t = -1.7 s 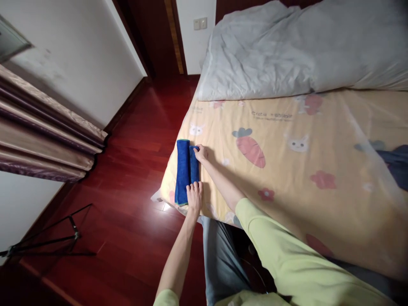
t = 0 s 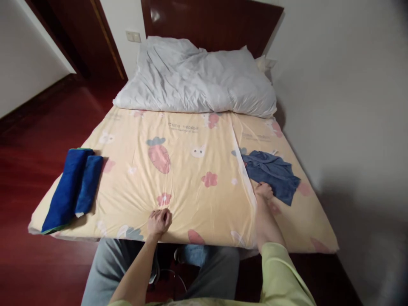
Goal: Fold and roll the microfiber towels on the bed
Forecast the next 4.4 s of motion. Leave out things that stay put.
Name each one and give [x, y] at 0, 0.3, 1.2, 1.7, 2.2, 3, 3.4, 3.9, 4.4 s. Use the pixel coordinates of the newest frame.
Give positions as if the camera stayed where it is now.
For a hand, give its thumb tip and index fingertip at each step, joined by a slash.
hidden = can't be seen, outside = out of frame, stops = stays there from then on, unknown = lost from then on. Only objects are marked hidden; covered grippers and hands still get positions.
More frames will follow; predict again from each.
gray-blue microfiber towel: [272, 174] [267, 171] [204, 240] outside [167, 280] [160, 299] outside [109, 301] [110, 287]
left hand: [167, 212]/[167, 216] [167, 212]/[167, 215] [171, 282]/[154, 254] outside outside outside unknown
right hand: [259, 185]/[259, 183] [264, 185]/[261, 182] outside outside outside outside [208, 259]/[199, 250] [251, 290]/[251, 272] [270, 300]/[273, 290]

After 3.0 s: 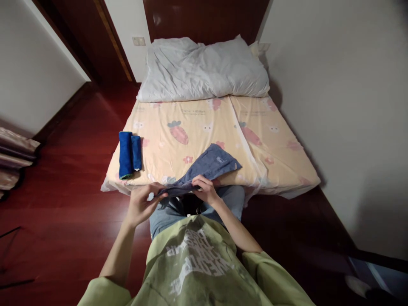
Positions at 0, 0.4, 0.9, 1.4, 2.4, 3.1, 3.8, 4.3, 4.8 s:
gray-blue microfiber towel: [204, 171] [159, 180] [175, 186] [174, 180] [200, 176] [202, 151] [198, 145] stops
left hand: [165, 192]/[159, 197] [92, 179]/[77, 180] [89, 154]/[87, 153] [82, 154]/[81, 153] [95, 151]/[93, 156] [147, 131]/[145, 133] [156, 129]/[157, 130] [158, 129]/[157, 128] [193, 139]/[193, 134]
right hand: [192, 187]/[192, 189] [224, 180]/[218, 177] [249, 181]/[249, 177] [258, 178]/[260, 175] [306, 161]/[306, 165] [254, 133]/[257, 138] [235, 131]/[235, 133] [236, 130]/[237, 130] [192, 138]/[192, 134]

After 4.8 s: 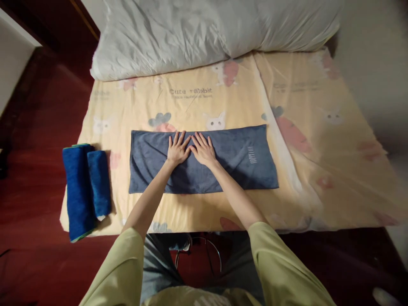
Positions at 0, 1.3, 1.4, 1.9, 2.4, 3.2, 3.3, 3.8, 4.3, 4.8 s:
gray-blue microfiber towel: [203, 163] [205, 162] [204, 165] [203, 165] [202, 162] [192, 164] [193, 164] [194, 162] [197, 162] [198, 161]
left hand: [190, 147]/[190, 135] [137, 190]/[132, 192] [137, 189]/[130, 193] [129, 197]/[126, 197] [189, 170]/[187, 158] [133, 134]/[132, 132] [137, 134]/[135, 132] [134, 131]/[133, 131] [153, 146]/[147, 136] [142, 178]/[138, 166]
right hand: [189, 146]/[189, 136] [271, 181]/[280, 186] [274, 184]/[282, 185] [273, 186]/[282, 186] [190, 173]/[189, 161] [256, 130]/[257, 128] [258, 130]/[257, 130] [265, 127]/[260, 127] [235, 140]/[237, 130] [251, 163]/[253, 153]

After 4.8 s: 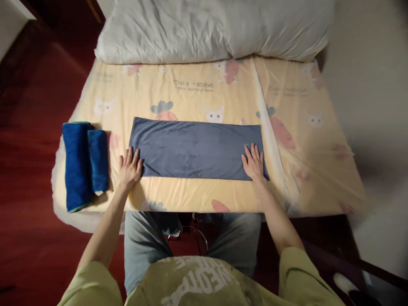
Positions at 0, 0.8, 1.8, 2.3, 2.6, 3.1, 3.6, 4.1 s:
gray-blue microfiber towel: [196, 150] [196, 149] [198, 151] [197, 151] [197, 151] [199, 146] [179, 151] hidden
left hand: [142, 160]/[138, 149] [163, 203]/[158, 191] [201, 177]/[199, 176] [200, 178]/[195, 175] [199, 177]/[195, 174] [193, 182]/[188, 180] [26, 125]/[32, 121] unknown
right hand: [243, 155]/[246, 146] [261, 167]/[267, 157] [195, 126]/[194, 122] [197, 129]/[194, 129] [197, 131]/[194, 129] [198, 115]/[201, 111] [286, 60]/[281, 57] unknown

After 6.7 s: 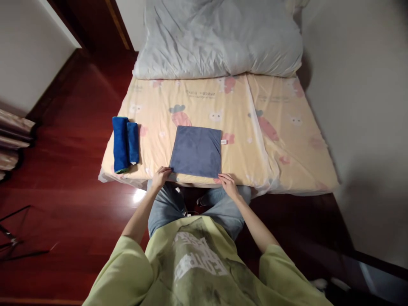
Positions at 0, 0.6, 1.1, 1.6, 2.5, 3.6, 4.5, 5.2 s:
left hand: [169, 172]/[173, 173] [170, 173]/[173, 174] [175, 172]/[175, 172] [189, 140]/[187, 133] [186, 160]/[185, 152] [172, 173]/[175, 170] [173, 161]/[173, 163] [173, 163]/[172, 162]
right hand: [222, 180]/[216, 178] [224, 180]/[218, 178] [222, 177]/[218, 176] [206, 142]/[209, 135] [207, 164]/[209, 155] [222, 177]/[215, 173] [220, 166]/[223, 171] [220, 167]/[223, 165]

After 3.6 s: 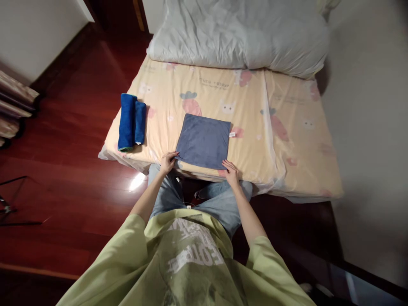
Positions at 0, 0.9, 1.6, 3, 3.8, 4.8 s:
gray-blue microfiber towel: [204, 142] [204, 138] [204, 138] [205, 136] stops
left hand: [175, 159]/[179, 156] [178, 147]/[178, 149] [177, 148]/[176, 148] [176, 148]/[180, 147] [178, 139]/[179, 140] [181, 149]/[184, 140]
right hand: [226, 169]/[220, 164] [226, 157]/[228, 163] [226, 159]/[229, 157] [228, 161]/[222, 158] [225, 149]/[229, 156] [225, 157]/[224, 150]

